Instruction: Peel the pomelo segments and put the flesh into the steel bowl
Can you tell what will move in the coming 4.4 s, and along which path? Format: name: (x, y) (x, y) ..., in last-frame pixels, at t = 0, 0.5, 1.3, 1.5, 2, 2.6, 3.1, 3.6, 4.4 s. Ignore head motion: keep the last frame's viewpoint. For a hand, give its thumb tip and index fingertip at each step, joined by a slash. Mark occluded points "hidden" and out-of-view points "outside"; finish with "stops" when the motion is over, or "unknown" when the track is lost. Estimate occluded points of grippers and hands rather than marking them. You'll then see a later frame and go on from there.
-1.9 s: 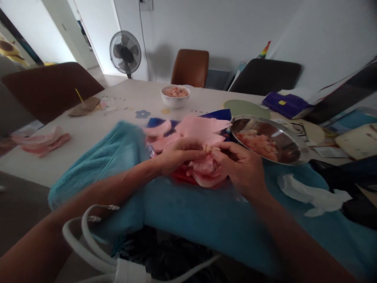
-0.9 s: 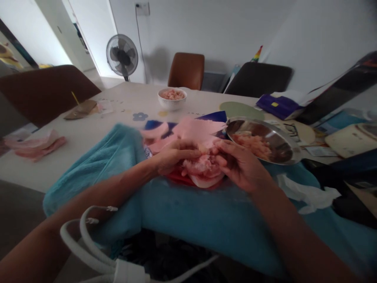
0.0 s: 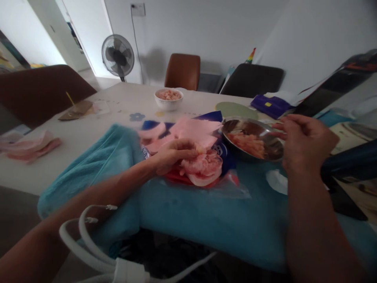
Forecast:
left hand: (203, 153)/(196, 152) (202, 154)/(195, 150) (204, 153)/(193, 162) (204, 154)/(194, 163) (204, 155)/(192, 164) (204, 153)/(203, 154) (201, 155)/(198, 157) (200, 154)/(197, 152) (193, 157)/(192, 159)
right hand: (280, 122)/(281, 117) (211, 146)/(209, 145) (203, 154)/(204, 156) (203, 152)/(206, 152) (215, 145)/(214, 150) (212, 142)/(212, 152) (204, 148)/(205, 152) (204, 147)/(205, 151) (203, 147)/(205, 148)

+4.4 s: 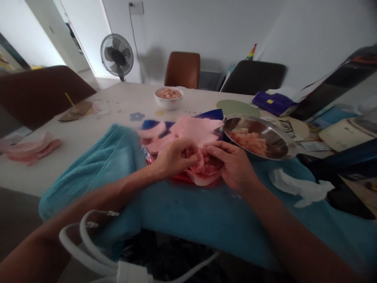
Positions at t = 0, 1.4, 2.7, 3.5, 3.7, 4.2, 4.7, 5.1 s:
pink pomelo segment: (196, 153) (192, 151) (178, 146) (189, 149) (194, 150) (195, 146) (199, 149) (201, 146)
left hand: (194, 157)/(193, 158) (202, 157)/(207, 137) (187, 133)/(187, 125) (192, 149)/(195, 141) (201, 148)/(201, 148) (205, 155)/(203, 142) (207, 160)/(206, 145) (206, 156)/(202, 138)
right hand: (204, 146)/(206, 147) (268, 117)/(259, 117) (217, 143)/(211, 139) (199, 156)/(196, 145) (199, 153)/(196, 148) (206, 149)/(200, 147) (213, 148)/(209, 152) (216, 146)/(213, 150)

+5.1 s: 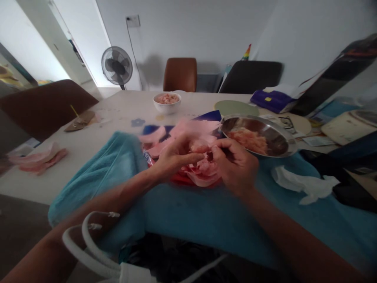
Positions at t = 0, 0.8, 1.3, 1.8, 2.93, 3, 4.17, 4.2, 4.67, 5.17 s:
left hand: (204, 157)/(200, 140) (204, 158)/(208, 144) (199, 150)/(210, 151) (195, 140)/(201, 157) (201, 146)/(196, 154) (200, 146)/(196, 153) (198, 142)/(195, 150) (198, 142)/(195, 150) (197, 139)/(194, 149) (201, 146)/(192, 151)
right hand: (214, 147)/(211, 151) (209, 143)/(210, 148) (216, 139)/(217, 146) (215, 140)/(220, 145) (204, 145)/(207, 154) (205, 146)/(209, 156) (198, 150)/(201, 157) (198, 150)/(201, 156) (209, 147)/(208, 153) (205, 156)/(207, 160)

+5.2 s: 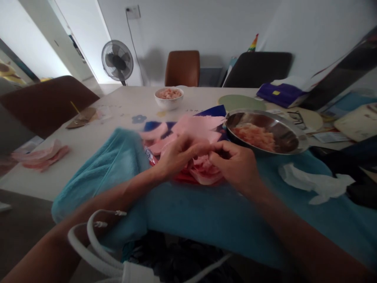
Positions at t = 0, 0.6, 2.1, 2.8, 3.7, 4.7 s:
pink pomelo segment: (200, 148) (199, 144) (201, 145) (200, 142) (204, 147) (223, 136)
left hand: (205, 143)/(195, 148) (199, 136)/(196, 145) (205, 136)/(198, 150) (201, 133)/(197, 147) unknown
right hand: (209, 153)/(210, 158) (213, 143)/(213, 148) (220, 143)/(219, 149) (216, 141)/(214, 142) (208, 148)/(205, 142) (224, 136)/(229, 145)

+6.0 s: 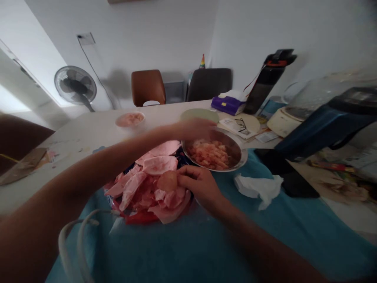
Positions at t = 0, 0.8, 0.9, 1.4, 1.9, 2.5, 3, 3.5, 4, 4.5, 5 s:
pink pomelo segment: (168, 182) (171, 165) (169, 166) (167, 175) (165, 177) (166, 179) (164, 180) (159, 180) (160, 175) (162, 176) (162, 173)
left hand: (206, 129)/(218, 123) (177, 181)/(179, 161) (178, 175)/(178, 164) (169, 169)/(175, 165) (168, 175)/(170, 171) (168, 183)/(159, 175) (169, 180)/(170, 179) (161, 169)/(160, 173) (163, 168)/(161, 172) (166, 176)/(169, 175) (166, 175)/(166, 173)
right hand: (177, 181)/(174, 184) (175, 164)/(178, 172) (175, 165)/(177, 172) (175, 179)/(174, 185) (175, 181)/(178, 184) (171, 178)/(174, 183) (170, 187)/(174, 192) (175, 182)/(174, 186) (171, 173)/(169, 173) (171, 176)/(173, 183) (168, 178)/(169, 177)

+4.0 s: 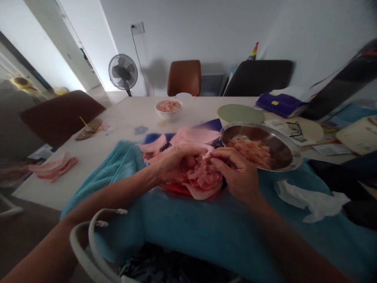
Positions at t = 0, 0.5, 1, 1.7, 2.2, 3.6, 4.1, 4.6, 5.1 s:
pink pomelo segment: (201, 157) (201, 159) (203, 156) (212, 159) (211, 167) (201, 159) (201, 163) (208, 162) (204, 162)
left hand: (208, 150)/(203, 155) (206, 160)/(208, 160) (208, 158)/(206, 158) (216, 155)/(210, 154) (242, 131)/(239, 135) (206, 169)/(201, 162) (200, 170)/(200, 166) (187, 158)/(191, 152) (209, 169)/(201, 163)
right hand: (212, 158)/(210, 157) (212, 161)/(212, 167) (208, 162)/(208, 162) (216, 160)/(215, 168) (206, 167)/(210, 175) (205, 163)/(204, 162) (205, 162)/(207, 167) (210, 160)/(211, 161) (203, 161)/(207, 161)

